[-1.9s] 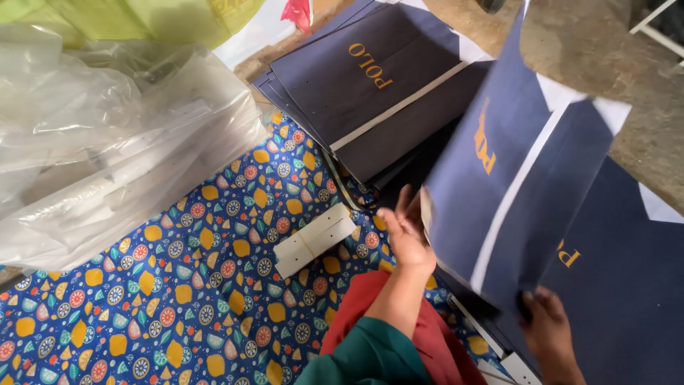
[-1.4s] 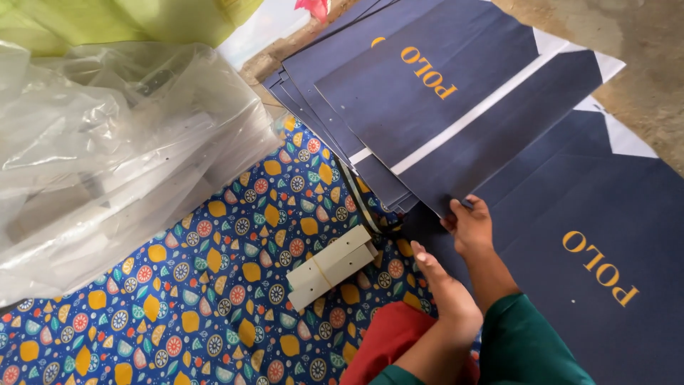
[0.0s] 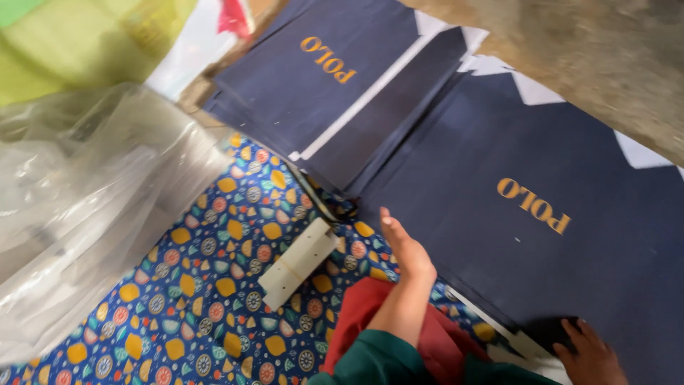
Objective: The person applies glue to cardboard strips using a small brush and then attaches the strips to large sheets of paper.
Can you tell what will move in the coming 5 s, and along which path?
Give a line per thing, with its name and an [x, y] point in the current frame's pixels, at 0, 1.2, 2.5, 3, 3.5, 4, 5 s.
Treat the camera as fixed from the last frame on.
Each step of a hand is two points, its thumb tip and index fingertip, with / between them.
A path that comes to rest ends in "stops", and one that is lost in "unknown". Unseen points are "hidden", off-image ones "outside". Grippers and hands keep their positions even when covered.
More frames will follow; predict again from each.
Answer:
large navy POLO paper sheet with white back: [556, 225] [556, 225] [555, 223] [580, 221] [639, 246] outside [530, 198]
left hand: [384, 221]/[381, 210] [452, 284]/[467, 266] [484, 277]/[488, 276] [497, 298]/[499, 296] outside outside [478, 276]/[471, 275]
right hand: [554, 344]/[563, 319] [551, 352]/[560, 324] [574, 349]/[576, 344] [654, 375]/[644, 372] outside [591, 366]/outside outside

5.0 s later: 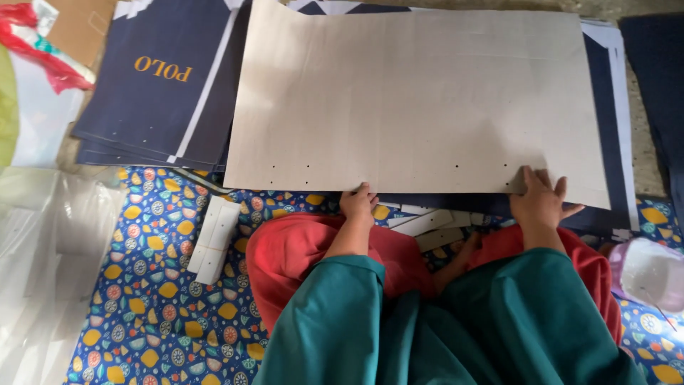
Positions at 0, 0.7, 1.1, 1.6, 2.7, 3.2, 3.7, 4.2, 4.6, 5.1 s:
large navy POLO paper sheet with white back: [417, 105] [435, 109] [450, 115] [475, 126] [471, 113] [475, 117] [462, 112] [434, 107] [421, 126] [427, 121]
left hand: [365, 182]/[364, 185] [469, 213]/[471, 186] [473, 189]/[480, 175] [483, 177]/[477, 171] [488, 172]/[485, 172] [490, 171]/[488, 171] [462, 203]/[464, 190] [406, 217]/[399, 199] [378, 204]/[363, 184] [392, 231]/[388, 231]
right hand: [523, 201]/[524, 168] [542, 193]/[532, 177] [536, 192]/[539, 171] [484, 189]/[482, 179] [485, 178]/[485, 175] [486, 175]/[488, 174] [507, 194]/[514, 191] [442, 199]/[460, 176] [427, 215]/[439, 187] [417, 231]/[414, 216]

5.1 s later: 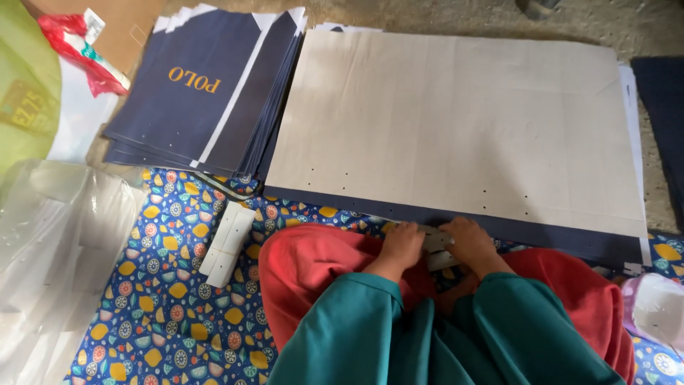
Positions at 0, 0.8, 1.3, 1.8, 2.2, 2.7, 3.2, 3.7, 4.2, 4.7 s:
cardboard strip with two holes: [434, 241] [435, 237] [427, 219] [433, 220] [533, 271] [595, 309] [582, 294] [575, 285] stops
small glue brush: outside outside outside outside outside outside [683, 331] outside outside [679, 350]
left hand: [422, 242]/[417, 241] [421, 244]/[420, 238] [419, 228]/[398, 196] [411, 221]/[407, 213] [513, 276]/[509, 239] [571, 312]/[575, 292] [556, 313]/[558, 284] [549, 313]/[552, 285] stops
right hand: [446, 243]/[443, 228] [446, 245]/[445, 228] [454, 229]/[456, 209] [470, 232]/[475, 213] [603, 290]/[604, 295] [682, 367]/outside outside outside outside [670, 366]/[669, 360]

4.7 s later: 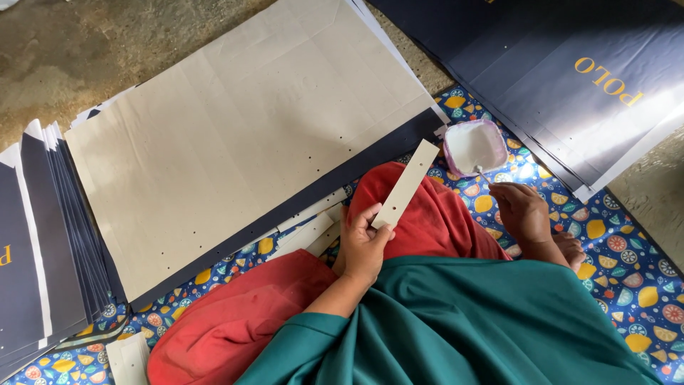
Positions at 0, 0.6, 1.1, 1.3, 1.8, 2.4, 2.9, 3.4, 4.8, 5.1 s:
cardboard strip with two holes: [405, 186] [406, 186] [407, 186] [408, 186] [411, 186] [416, 189] [417, 190] [418, 190] [411, 192] [403, 198]
small glue brush: [486, 179] [490, 169] [497, 177] [499, 176] [502, 176] [503, 176] [504, 176] [497, 164] hidden [417, 209]
left hand: [388, 228]/[378, 206] [387, 229]/[377, 206] [390, 228]/[378, 203] [390, 229]/[379, 206] [391, 225]/[372, 200] [390, 224]/[375, 200] [390, 225]/[375, 201] [390, 225]/[376, 201] [382, 220]/[378, 208] [366, 222]/[367, 211]
right hand: [493, 192]/[489, 189] [510, 173]/[509, 174] [512, 181]/[515, 185] [514, 181]/[518, 185] [520, 178]/[518, 186] [520, 180]/[521, 186] [523, 177]/[520, 182] [517, 163]/[515, 168] [503, 187]/[496, 196] [441, 209]/[439, 211]

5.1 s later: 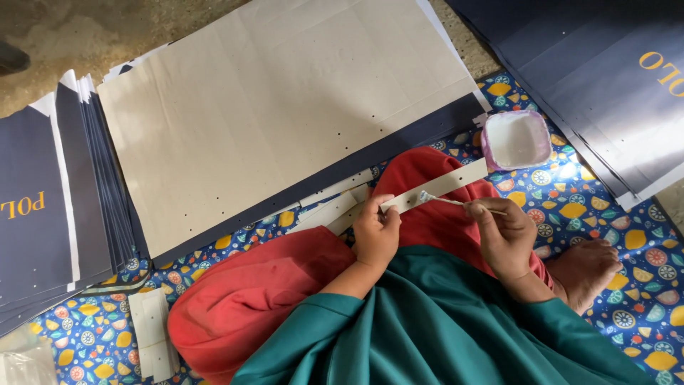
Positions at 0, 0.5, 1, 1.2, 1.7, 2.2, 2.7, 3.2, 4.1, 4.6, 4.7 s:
cardboard strip with two holes: [433, 187] [430, 188] [425, 188] [421, 188] [416, 191] [409, 188] [406, 187] [407, 189] [397, 187] stops
small glue brush: [449, 201] [450, 192] [426, 205] [442, 192] [428, 198] [442, 197] [439, 185] [426, 200] [437, 185] [428, 180] [435, 179]
left hand: [391, 209]/[394, 197] [389, 212]/[394, 200] [384, 213]/[390, 200] [380, 214]/[384, 199] [375, 216]/[380, 200] [373, 214]/[375, 197] [369, 215]/[371, 198] [368, 211]/[372, 197] [360, 211]/[362, 196] stops
right hand: [475, 203]/[472, 205] [479, 195]/[476, 197] [445, 208]/[443, 211] [468, 196]/[465, 198] [451, 201]/[449, 204] [469, 200]/[467, 203] [464, 189]/[462, 191] [450, 202]/[448, 202] [462, 188]/[460, 188] [447, 186]/[447, 187] [454, 184]/[454, 186]

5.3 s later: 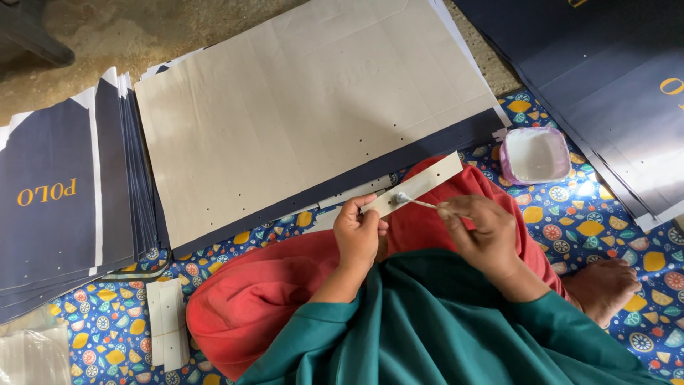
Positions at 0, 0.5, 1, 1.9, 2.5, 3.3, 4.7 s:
cardboard strip with two holes: [413, 186] [404, 187] [392, 181] [284, 180] stops
cardboard strip with two holes: [326, 219] [326, 219] [326, 219] [355, 214] [334, 203] [326, 221] [330, 278]
small glue brush: [422, 203] [423, 188] [433, 184] [427, 187] [430, 182] [430, 181] [387, 177]
left hand: [372, 212]/[375, 196] [367, 215]/[371, 199] [354, 214]/[356, 197] [363, 224]/[354, 211] [360, 203]/[345, 186] [338, 199]/[335, 196] [387, 229]/[372, 198]
right hand: [439, 209]/[438, 210] [446, 197]/[441, 198] [458, 196]/[454, 194] [455, 186]/[454, 192] [454, 180]/[455, 186] [452, 184]/[458, 189] [417, 176]/[405, 175]

